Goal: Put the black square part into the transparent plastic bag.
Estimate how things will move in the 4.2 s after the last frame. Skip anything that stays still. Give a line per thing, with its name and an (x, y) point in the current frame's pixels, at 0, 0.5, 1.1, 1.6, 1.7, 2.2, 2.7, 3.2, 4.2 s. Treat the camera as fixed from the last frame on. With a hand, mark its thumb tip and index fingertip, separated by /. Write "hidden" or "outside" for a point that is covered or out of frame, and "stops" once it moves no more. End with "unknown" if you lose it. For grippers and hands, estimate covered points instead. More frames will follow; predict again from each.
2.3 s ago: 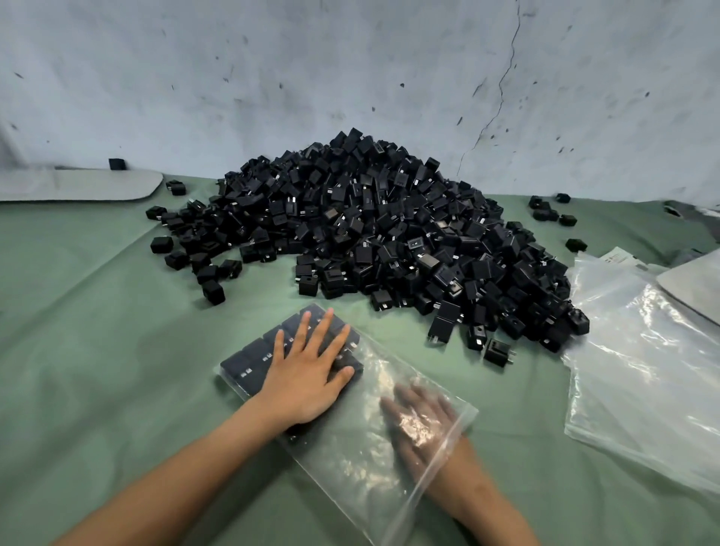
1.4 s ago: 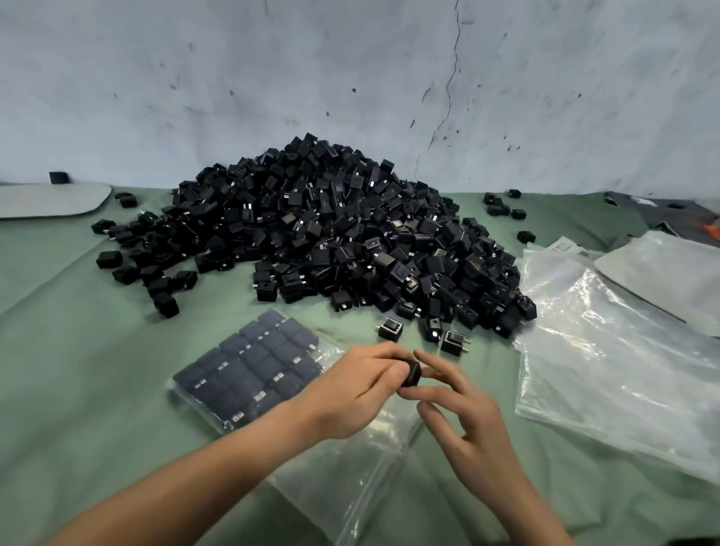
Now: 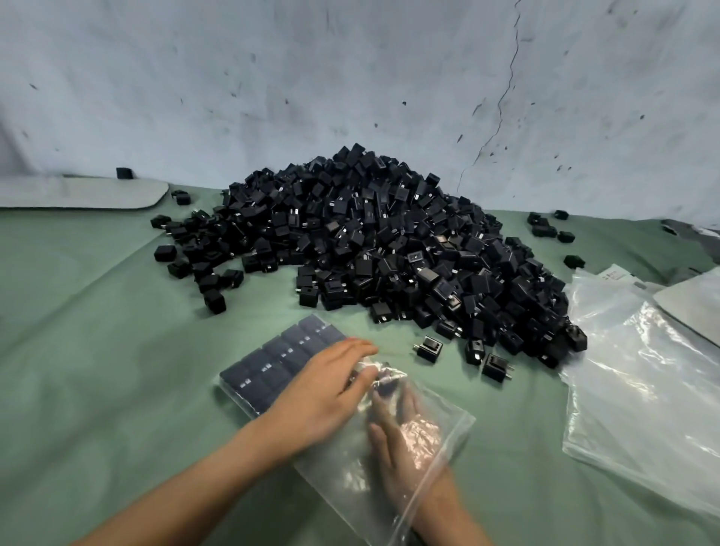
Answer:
black square plug adapter: (386, 383) (365, 361) stops
black square plug adapter: (429, 349) (429, 349) (456, 353) (471, 355) (466, 350) (463, 420) (445, 437) (444, 457) (448, 494)
left hand: (377, 364)/(381, 339) (374, 404)/(379, 363) (475, 368)/(466, 316) (472, 368)/(484, 334) (473, 362)/(473, 325) (432, 416)/(448, 397) (421, 437)/(427, 426) (434, 446)/(428, 440) (429, 487)/(408, 481)
right hand: (378, 427)/(385, 375) (367, 395)/(376, 361) (420, 456)/(417, 434) (444, 454)/(433, 433) (448, 451)/(437, 443) (460, 457)/(434, 469) (460, 457)/(444, 432) (451, 477)/(452, 439) (458, 539)/(433, 515)

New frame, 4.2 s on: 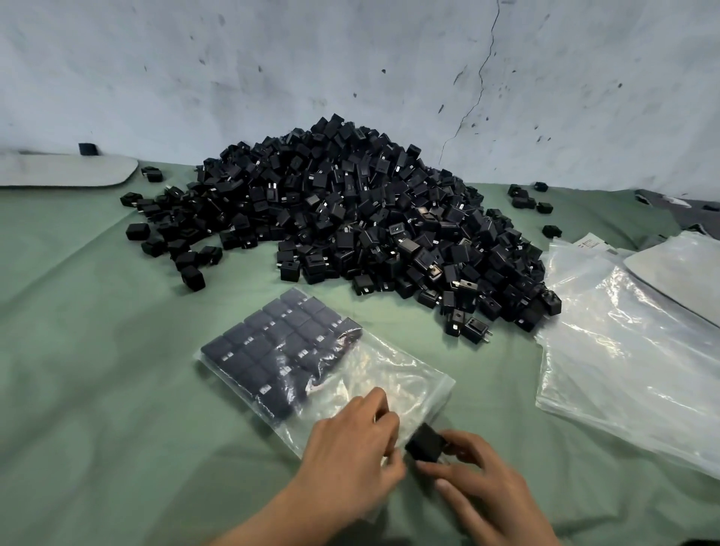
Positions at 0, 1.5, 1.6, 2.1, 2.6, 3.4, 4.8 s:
black square plug adapter: (425, 444) hidden hidden (300, 418) (300, 418) (300, 418) hidden
black square plug adapter: (454, 323) (454, 323) (454, 323) (452, 326) (459, 361) (460, 407) (318, 408)
left hand: (409, 441)/(390, 437) (321, 405)/(331, 379) (321, 405)/(330, 382) (294, 389)/(311, 361) (289, 383)/(308, 363) (267, 371)/(297, 357) (313, 404)/(330, 373)
right hand: (436, 486)/(413, 466) (375, 451)/(353, 431) (427, 426)/(419, 426) (454, 339)/(445, 319) (472, 343)/(473, 349) (467, 422)/(454, 434) (341, 455)/(320, 418)

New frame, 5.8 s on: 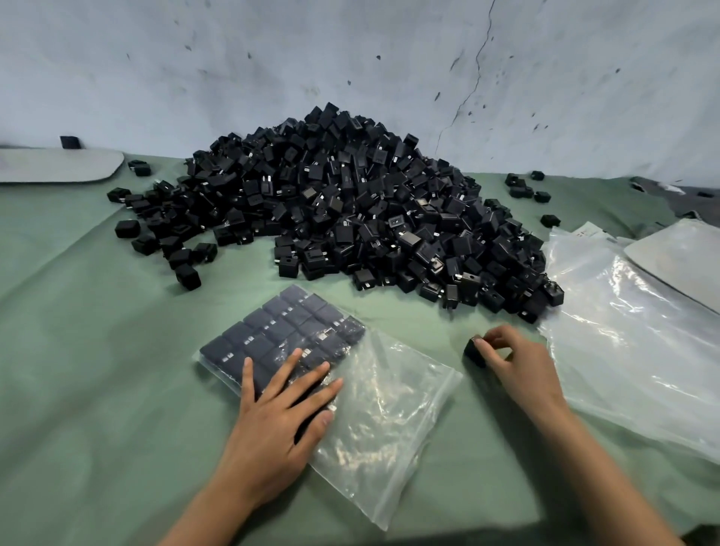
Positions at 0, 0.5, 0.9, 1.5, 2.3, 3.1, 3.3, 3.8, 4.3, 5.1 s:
black square plug adapter: (477, 351) (494, 345) (469, 385) (363, 381) (338, 373) stops
black square plug adapter: (451, 296) (451, 296) (451, 296) (451, 296) (451, 296) (451, 301) (452, 296) (490, 383) (496, 384) (365, 360)
left hand: (327, 403)/(342, 381) (327, 401)/(342, 376) (301, 386)/(308, 346) (322, 401)/(334, 366) (325, 407)/(336, 379) stops
right hand: (475, 340)/(484, 345) (485, 366)/(478, 354) (478, 413)/(461, 400) (367, 428)/(343, 381) (360, 422)/(342, 380) (443, 299)/(444, 292) (458, 306)/(454, 299) (500, 383)/(497, 378) (499, 413)/(484, 401) (358, 422)/(350, 378)

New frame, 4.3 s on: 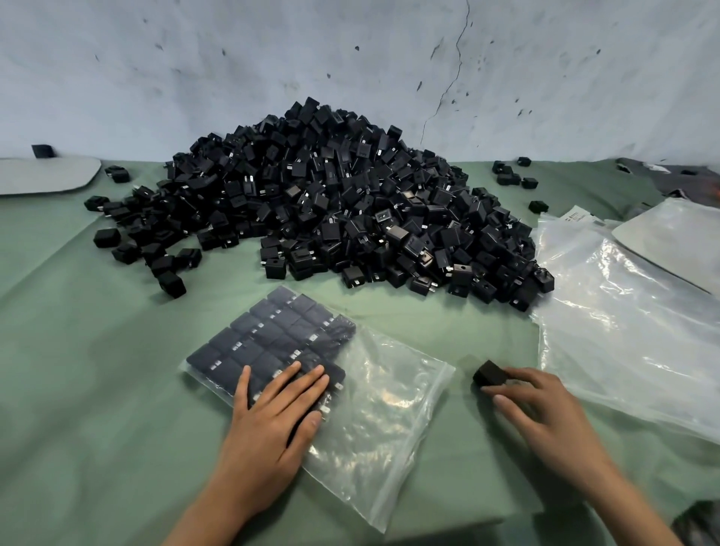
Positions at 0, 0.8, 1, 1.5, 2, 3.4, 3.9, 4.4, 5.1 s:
black square plug adapter: (489, 376) (355, 360) (353, 361) (341, 356) hidden hidden hidden hidden hidden
black square plug adapter: (353, 276) (353, 276) (353, 276) (353, 276) (353, 276) (442, 387) (409, 403) (377, 355) (368, 340)
left hand: (315, 404)/(330, 376) (318, 407)/(329, 377) (317, 406)/(330, 376) (332, 410)/(328, 377) (374, 386)/(364, 325) (427, 392)/(452, 359) (360, 372)/(352, 323) (361, 376)/(353, 324) (363, 376)/(357, 328)
right hand: (494, 404)/(479, 393) (352, 424)/(342, 379) (366, 421)/(355, 377) (356, 400)/(348, 370) (390, 408)/(382, 382) (466, 408)/(432, 403) (415, 426)/(394, 419) (371, 403)/(368, 362) (366, 382)/(383, 340)

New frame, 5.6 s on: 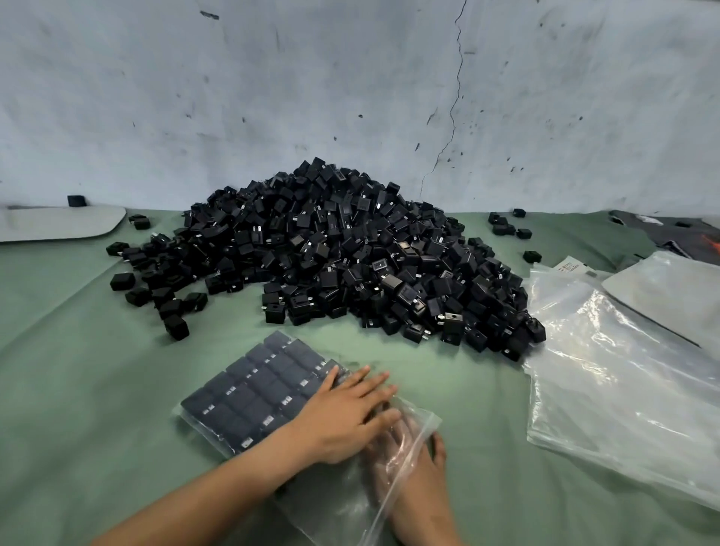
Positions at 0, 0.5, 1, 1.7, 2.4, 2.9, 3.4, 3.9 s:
black square plug adapter: hidden (372, 291) (390, 352) (382, 475) (392, 466) (428, 490) (358, 499) (296, 506)
left hand: (396, 409)/(396, 375) (385, 305)/(377, 291) (395, 360)/(395, 340) (396, 454)/(397, 442) (401, 453)/(386, 467) (412, 511)/(399, 468) (393, 505)/(382, 506) (299, 422)/(315, 395)
right hand: (361, 444)/(368, 394) (384, 436)/(378, 416) (449, 425)/(438, 445) (410, 501)/(383, 492) (398, 501)/(376, 476) (443, 519)/(416, 504) (360, 538)/(337, 522) (347, 522)/(319, 507)

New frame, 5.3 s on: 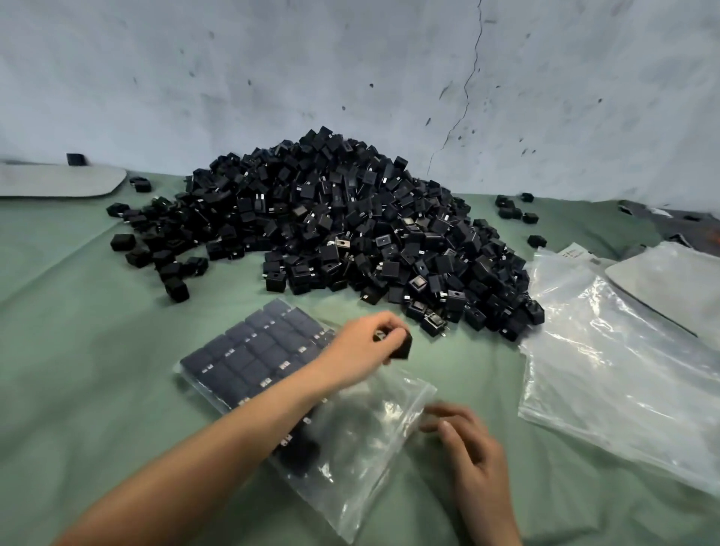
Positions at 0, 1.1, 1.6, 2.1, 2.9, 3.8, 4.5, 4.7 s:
black square plug adapter: (397, 343) hidden (330, 447) (341, 427) (331, 440) (334, 444) (324, 431) (328, 432)
left hand: (402, 331)/(408, 335) (379, 502)/(375, 483) (312, 410)/(315, 364) (317, 423)/(320, 368) (318, 423)/(320, 368) stops
right hand: (431, 421)/(419, 433) (373, 489)/(360, 487) (343, 502)/(323, 485) (350, 489)/(325, 473) (344, 496)/(325, 451) (345, 485)/(327, 461) (332, 479)/(325, 422) (335, 487)/(325, 440)

